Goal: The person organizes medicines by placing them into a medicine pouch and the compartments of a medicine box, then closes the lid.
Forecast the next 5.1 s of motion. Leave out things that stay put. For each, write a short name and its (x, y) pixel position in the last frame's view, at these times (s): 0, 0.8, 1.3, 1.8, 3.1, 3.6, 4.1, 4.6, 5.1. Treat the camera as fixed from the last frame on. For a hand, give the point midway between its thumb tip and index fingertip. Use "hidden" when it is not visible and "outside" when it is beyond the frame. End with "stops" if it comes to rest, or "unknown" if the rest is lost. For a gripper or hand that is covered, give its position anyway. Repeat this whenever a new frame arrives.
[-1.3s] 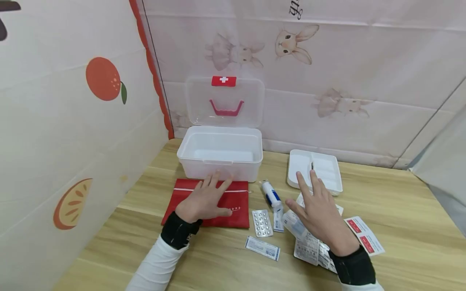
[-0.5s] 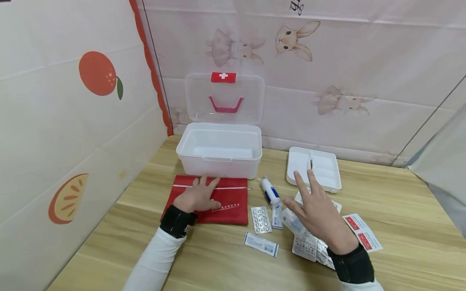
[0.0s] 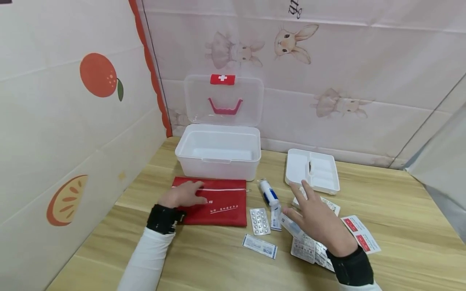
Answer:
red fabric medicine pouch: (209, 202) (210, 204) (212, 200) (219, 187) (231, 184) (232, 181) (238, 181) (247, 169) (250, 164)
left hand: (201, 194) (176, 189) (180, 179) (183, 166) (193, 151) (198, 145) (224, 154) (257, 191) (263, 198)
right hand: (282, 195) (281, 201) (280, 204) (280, 199) (258, 199) (260, 207) (256, 211) (252, 206) (252, 207)

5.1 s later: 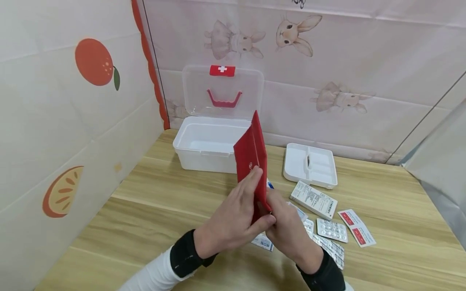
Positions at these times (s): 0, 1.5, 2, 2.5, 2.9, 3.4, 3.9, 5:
red fabric medicine pouch: (252, 158) (278, 172) (272, 174) (258, 172) (255, 172) (253, 175) (247, 179) (246, 183)
left hand: (265, 193) (254, 194) (242, 192) (231, 179) (232, 184) (228, 184) (219, 190) (223, 203)
right hand: (253, 202) (264, 190) (259, 194) (260, 194) (261, 191) (260, 193) (256, 195) (254, 204)

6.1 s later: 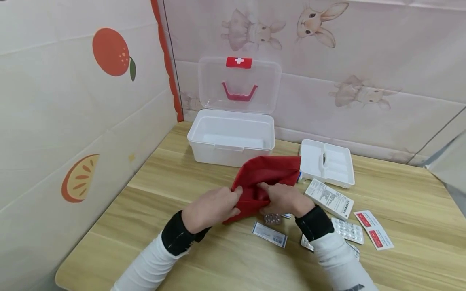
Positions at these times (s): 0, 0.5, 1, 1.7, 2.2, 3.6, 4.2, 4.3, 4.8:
left hand: (236, 206) (235, 204) (232, 205) (235, 201) (234, 196) stops
right hand: (256, 201) (259, 187) (268, 190) (291, 179) (313, 181) (325, 196) (281, 200) (279, 203) (281, 205)

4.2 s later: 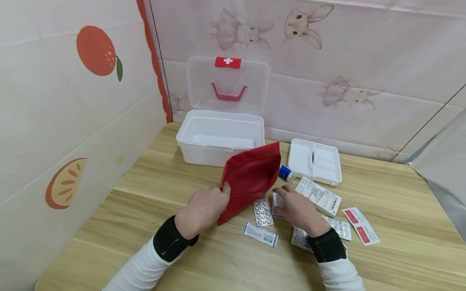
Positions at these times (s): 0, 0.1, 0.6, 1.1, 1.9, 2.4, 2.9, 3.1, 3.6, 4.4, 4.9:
small white and blue sachet: (277, 203) (274, 204) (274, 206) (274, 199) (270, 206) (269, 203) (276, 197) (277, 191) (279, 178) (266, 178) (264, 179)
right hand: (271, 200) (270, 202) (272, 205) (272, 205) (273, 206) (274, 207) (275, 198) (275, 191) (279, 179) (263, 186) (260, 187)

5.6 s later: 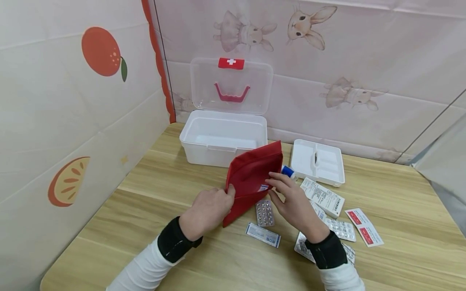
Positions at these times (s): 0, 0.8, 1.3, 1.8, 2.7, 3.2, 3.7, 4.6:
small silver pill blister pack: (265, 213) (265, 213) (265, 213) (265, 214) (269, 212) (268, 212) (263, 206) (263, 202)
right hand: (263, 187) (263, 188) (274, 199) (264, 215) (269, 216) (268, 215) (270, 208) (270, 197)

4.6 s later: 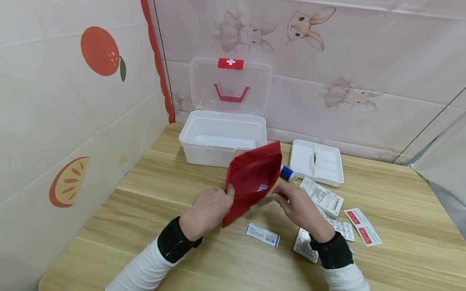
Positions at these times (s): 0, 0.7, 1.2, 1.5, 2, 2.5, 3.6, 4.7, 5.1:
small silver pill blister pack: (262, 202) (265, 193) (277, 172) (280, 168) (280, 167) (275, 170) (265, 179) stops
right hand: (269, 197) (274, 189) (286, 176) (289, 176) (279, 180) (273, 183) (268, 186) (278, 187) (276, 193)

